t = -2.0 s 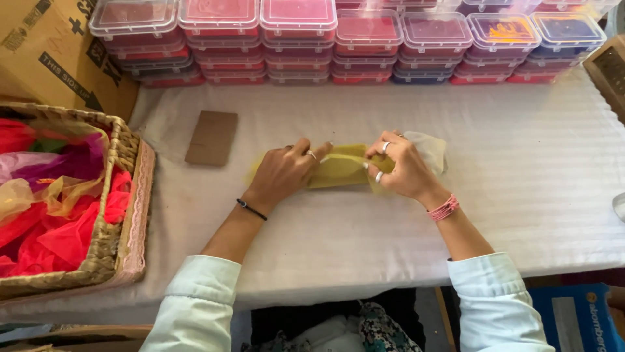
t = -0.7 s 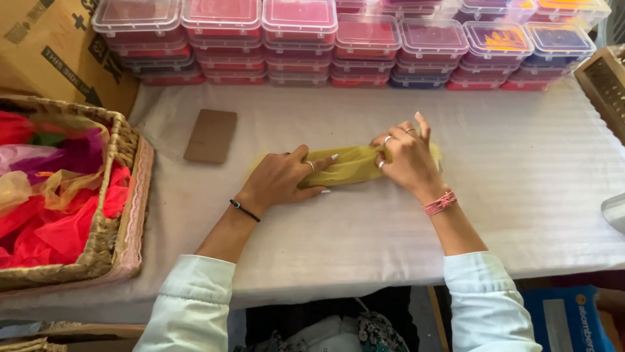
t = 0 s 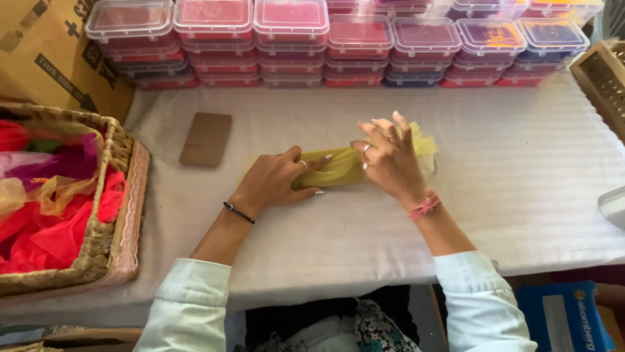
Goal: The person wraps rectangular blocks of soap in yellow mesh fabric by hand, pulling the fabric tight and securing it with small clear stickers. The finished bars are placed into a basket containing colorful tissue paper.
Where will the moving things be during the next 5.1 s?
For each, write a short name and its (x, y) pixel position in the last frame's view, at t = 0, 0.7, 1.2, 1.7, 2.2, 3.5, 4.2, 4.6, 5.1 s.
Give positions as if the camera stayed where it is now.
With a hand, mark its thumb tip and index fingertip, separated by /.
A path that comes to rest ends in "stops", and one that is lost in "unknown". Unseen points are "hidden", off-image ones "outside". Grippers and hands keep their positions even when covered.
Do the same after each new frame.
block wrapped in yellow mesh fabric: (332, 168) (328, 167) (326, 169) (327, 169) (328, 168) (351, 135) (319, 172) (319, 177) (338, 184)
left hand: (317, 193)/(323, 160) (316, 195)/(326, 159) (312, 193)/(306, 171) (310, 194)/(312, 155) (311, 188)/(315, 154) (299, 157)/(292, 127) (277, 130)/(292, 133) (281, 137)/(295, 138) (313, 177)/(327, 151)
right hand: (362, 153)/(358, 141) (414, 145)/(409, 141) (345, 191)/(327, 157) (348, 193)/(332, 159) (344, 192)/(332, 158) (392, 137)/(368, 127) (355, 155)/(331, 172) (338, 171)/(331, 183) (349, 173)/(344, 170)

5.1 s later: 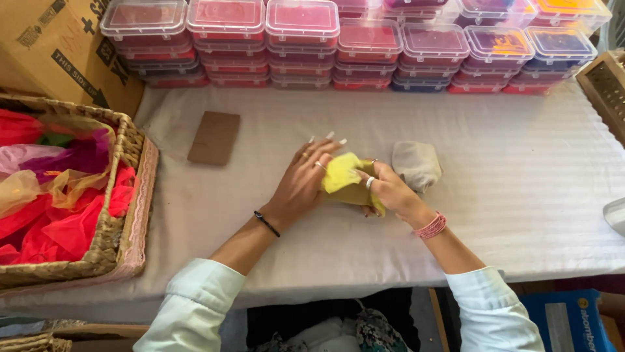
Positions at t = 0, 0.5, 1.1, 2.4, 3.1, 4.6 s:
block wrapped in yellow mesh fabric: (346, 183) (354, 184) (349, 184) (337, 193) (332, 197) (317, 196)
left hand: (321, 176)/(336, 150) (337, 184)/(354, 155) (342, 189)/(344, 141) (350, 196)/(354, 167) (336, 209)/(361, 166) (320, 197)/(334, 165)
right hand: (357, 172)/(351, 170) (373, 177)/(359, 167) (360, 187)/(350, 177) (364, 192)/(367, 183) (384, 163)/(367, 129) (385, 158)/(372, 153)

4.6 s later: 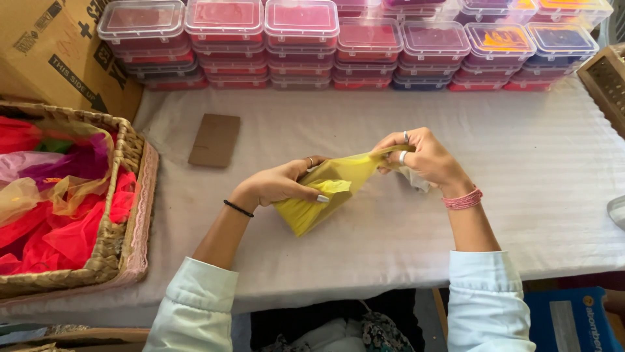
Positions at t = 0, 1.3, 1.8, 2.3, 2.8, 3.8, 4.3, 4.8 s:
block wrapped in yellow mesh fabric: (318, 198) (309, 163) (321, 144) (334, 155) (341, 161) (334, 156) (320, 166) (332, 164)
left hand: (322, 199)/(335, 166) (305, 151)/(306, 144) (282, 134)/(295, 124) (318, 157)/(318, 136) (340, 174)/(331, 134) (279, 131)/(281, 113) (291, 134)/(294, 128) (343, 183)/(344, 139)
right hand: (386, 158)/(373, 154) (333, 195)/(312, 180) (344, 161)/(346, 129) (361, 153)/(358, 135) (356, 160)/(359, 141) (355, 164)/(371, 163) (335, 188)/(335, 192) (353, 174)/(351, 172)

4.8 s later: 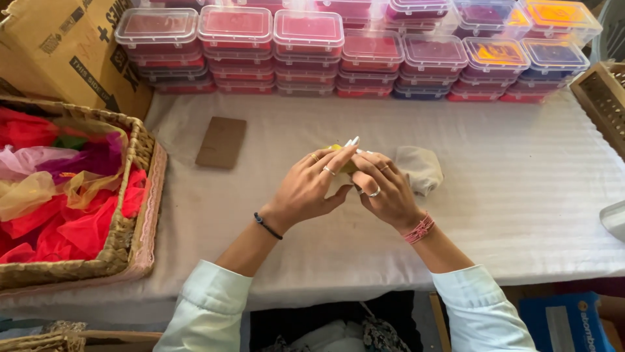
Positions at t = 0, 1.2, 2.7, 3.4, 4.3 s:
block wrapped in yellow mesh fabric: (344, 162) (330, 138) (319, 139) stops
left hand: (350, 184)/(352, 141) (330, 156)/(340, 128) (321, 121)/(303, 109) outside outside
right hand: (360, 176)/(358, 173) (373, 158)/(379, 142) (356, 174)/(357, 154) (346, 163)/(351, 149) (344, 174)/(346, 157)

